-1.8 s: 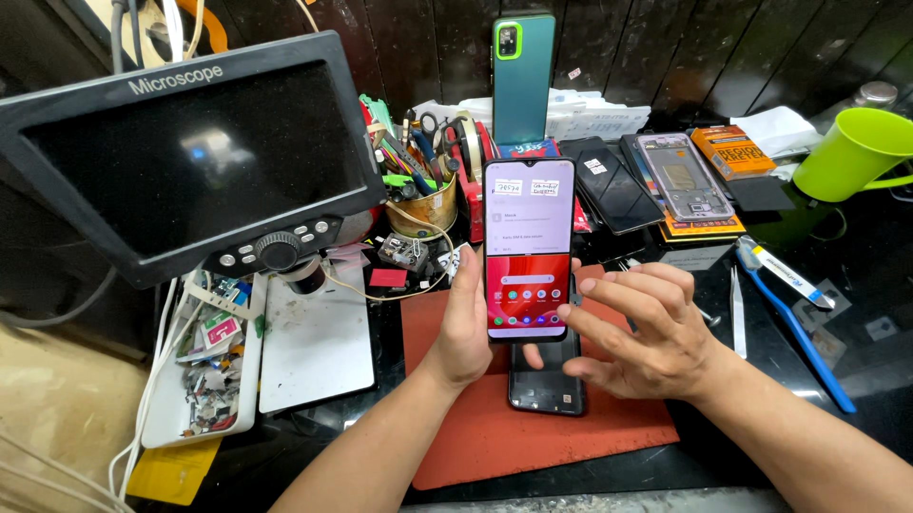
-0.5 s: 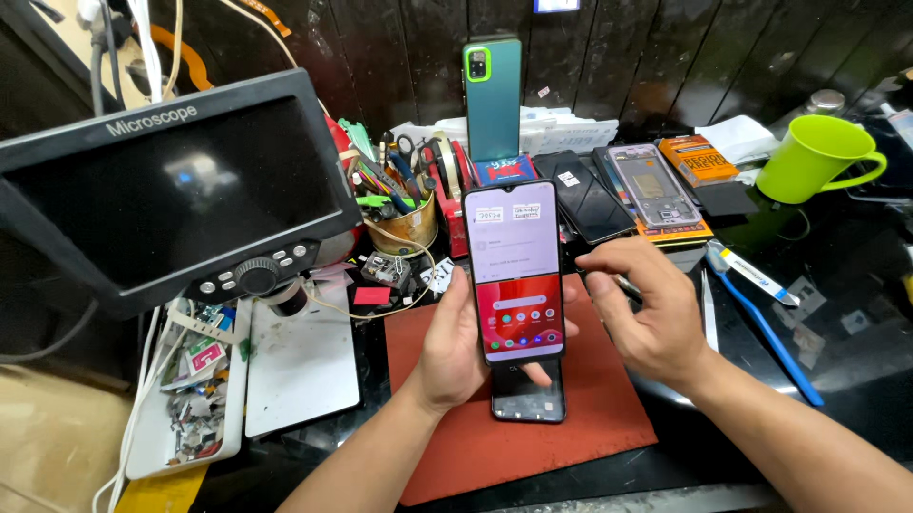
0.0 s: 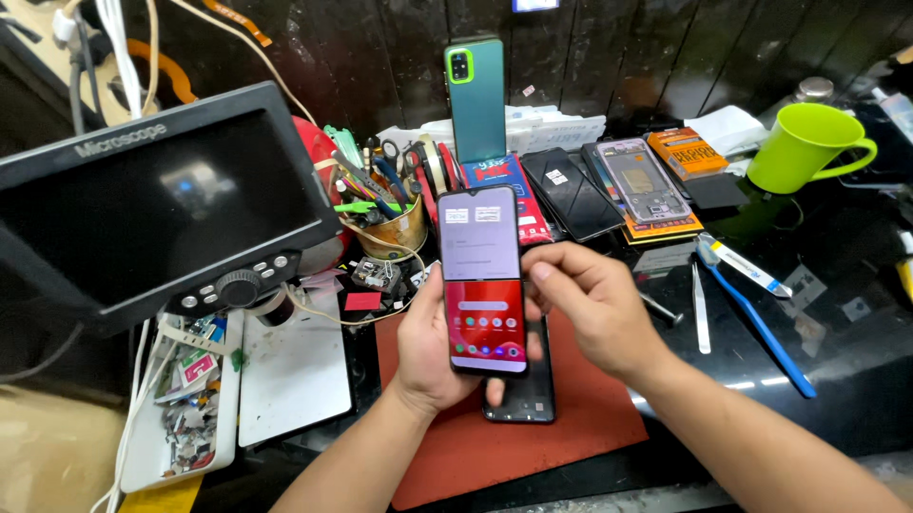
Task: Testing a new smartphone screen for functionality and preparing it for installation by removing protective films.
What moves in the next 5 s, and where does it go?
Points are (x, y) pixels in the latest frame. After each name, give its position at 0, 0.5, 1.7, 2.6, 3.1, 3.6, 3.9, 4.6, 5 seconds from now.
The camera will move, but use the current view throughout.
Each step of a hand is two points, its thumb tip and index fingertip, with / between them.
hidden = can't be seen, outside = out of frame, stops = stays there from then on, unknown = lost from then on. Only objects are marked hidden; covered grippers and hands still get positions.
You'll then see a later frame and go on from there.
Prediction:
smartphone with white stickers on its screen and no back cover: (482, 282) (490, 289) (501, 290) (462, 261) (465, 263) (453, 259) stops
left hand: (434, 260)/(526, 278) (443, 266)/(530, 291) (455, 271)/(540, 282) (418, 255)/(497, 257) (421, 258)/(488, 252) (410, 253)/(484, 256) (403, 252)/(472, 241) (404, 261)/(477, 250) (403, 258)/(479, 247)
right hand: (543, 266)/(521, 266) (533, 285)/(515, 286) (554, 273)/(539, 279) (546, 275)/(528, 265) (489, 362)/(474, 335) (510, 290)/(492, 236) (522, 289)/(509, 274) (488, 340)/(469, 311) (500, 329)/(479, 290)

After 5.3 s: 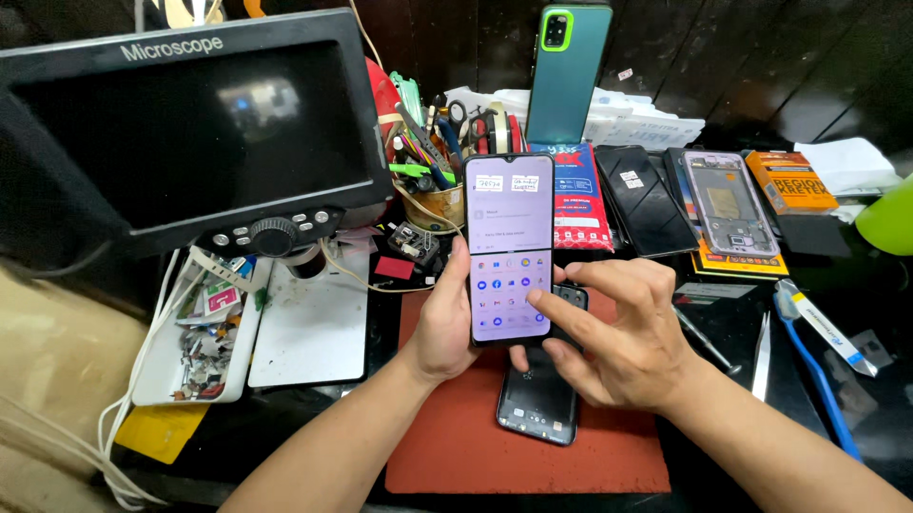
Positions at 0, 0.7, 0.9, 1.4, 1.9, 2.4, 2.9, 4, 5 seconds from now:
smartphone with white stickers on its screen and no back cover: (509, 251) (528, 265) (538, 273) (540, 273) (540, 274) (532, 268) (529, 266) (512, 255) (520, 264)
left hand: (458, 235)/(542, 241) (479, 248)/(559, 255) (492, 258)/(572, 267) (492, 259)/(564, 253) (489, 254)/(577, 270) (484, 252)/(562, 254) (480, 250)/(564, 255) (462, 245)/(556, 246) (466, 245)/(559, 258)
right hand: (548, 345)/(533, 299) (555, 331)/(545, 279) (580, 282)/(585, 213) (563, 319)/(556, 266) (614, 264)/(630, 196) (561, 334)/(588, 203) (539, 357)/(574, 223) (537, 348)/(569, 229) (545, 338)/(556, 245)

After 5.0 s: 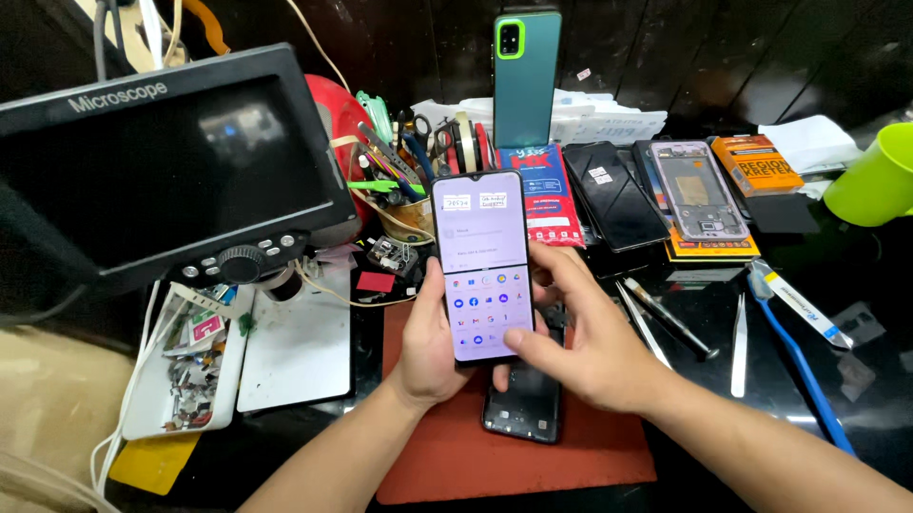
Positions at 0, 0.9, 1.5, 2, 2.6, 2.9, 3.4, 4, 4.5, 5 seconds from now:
smartphone with white stickers on its screen and no back cover: (485, 269) (483, 264) (488, 268) (489, 274) (505, 272) (525, 258) (510, 272) (460, 255) (459, 262) (460, 263)
left hand: (432, 255)/(523, 260) (432, 259)/(522, 252) (434, 266)/(520, 250) (438, 255)/(521, 261) (455, 256)/(513, 282) (547, 315)/(483, 236) (557, 332)/(467, 233) (413, 254)/(506, 249) (418, 260)/(500, 250) (418, 263)/(496, 247)
right hand: (514, 340)/(519, 248) (519, 334)/(513, 241) (489, 361)/(518, 237) (534, 302)/(508, 264) (526, 287)/(520, 259) (555, 253)/(544, 247) (524, 285)/(526, 275) (550, 297)/(544, 277) (507, 345)/(503, 323) (513, 343)/(498, 326)

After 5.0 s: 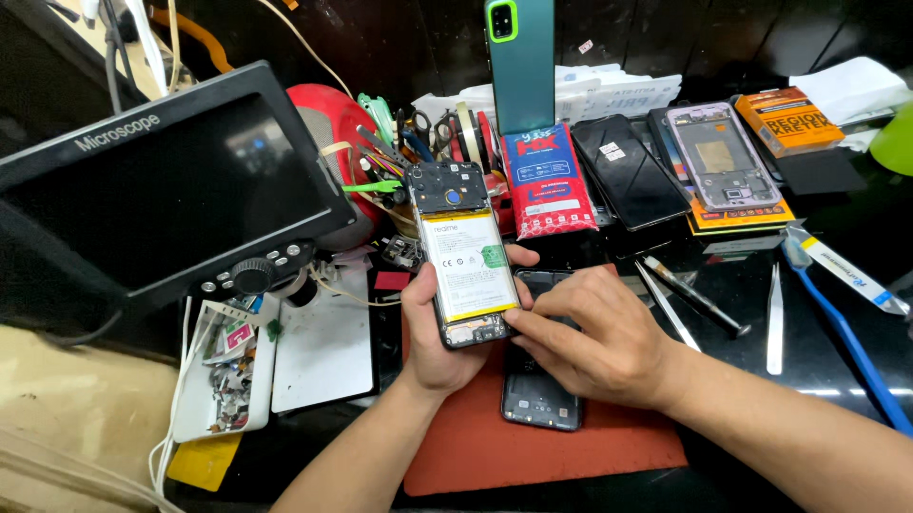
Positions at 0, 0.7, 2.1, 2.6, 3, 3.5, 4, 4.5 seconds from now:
smartphone with white stickers on its screen and no back cover: (465, 256) (475, 237) (523, 244) (513, 236) stops
left hand: (423, 260)/(501, 236) (525, 291)/(426, 192) (520, 284)/(479, 211) (475, 277)/(465, 213) (465, 272)/(461, 214) stops
right hand: (523, 333)/(505, 317) (542, 277)/(530, 262) (578, 234)/(566, 223) (547, 266)/(554, 213) (534, 298)/(540, 207) (536, 293)/(545, 208) (534, 300)/(543, 210) (542, 276)/(539, 209)

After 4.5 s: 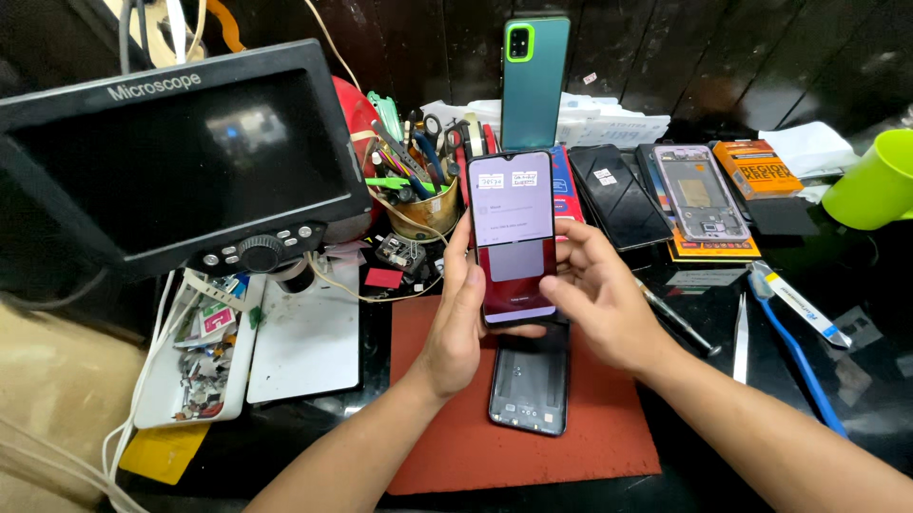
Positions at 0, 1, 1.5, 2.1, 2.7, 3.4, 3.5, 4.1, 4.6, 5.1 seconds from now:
smartphone with white stickers on its screen and no back cover: (515, 239) (507, 259) (518, 270) (515, 270) (517, 271) (517, 275) (518, 275) (529, 280) (513, 270) (511, 272)
left hand: (479, 273)/(471, 216) (559, 311)/(466, 213) (574, 326)/(490, 223) (566, 327)/(477, 228) (563, 328)/(476, 230) (565, 327)/(476, 230) (565, 328)/(475, 231) (558, 328)/(524, 238) (569, 328)/(482, 223) (566, 323)/(472, 231)
right hand: (541, 282)/(543, 218) (550, 275)/(540, 254) (561, 268)/(548, 262) (564, 272)/(549, 266) (564, 273)/(550, 268) (566, 274)/(550, 270) (566, 275)/(550, 271) (568, 266)/(564, 252) (565, 274)/(555, 271) (560, 274)/(549, 273)

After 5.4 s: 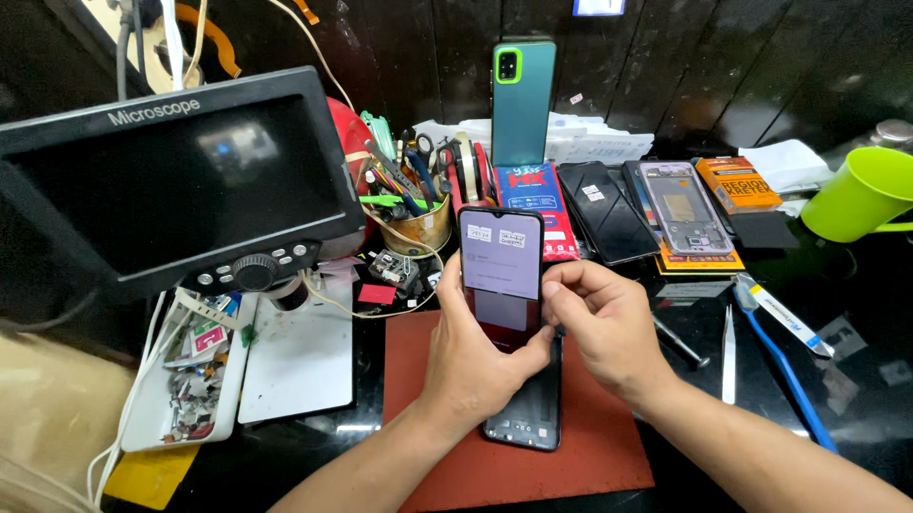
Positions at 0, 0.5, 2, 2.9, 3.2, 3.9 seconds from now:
smartphone with white stickers on its screen and no back cover: (501, 288) (504, 284) (503, 277) (519, 269) (519, 268) (504, 289)
left hand: (555, 337)/(462, 246) (549, 335)/(462, 249) (551, 331)/(465, 243) (503, 313)/(478, 231) (498, 311)/(480, 231) (545, 326)/(487, 225)
right hand: (550, 287)/(540, 287) (552, 286)/(544, 294) (550, 282)/(543, 277) (562, 259)/(555, 249) (564, 261)/(558, 251) (540, 297)/(535, 286)

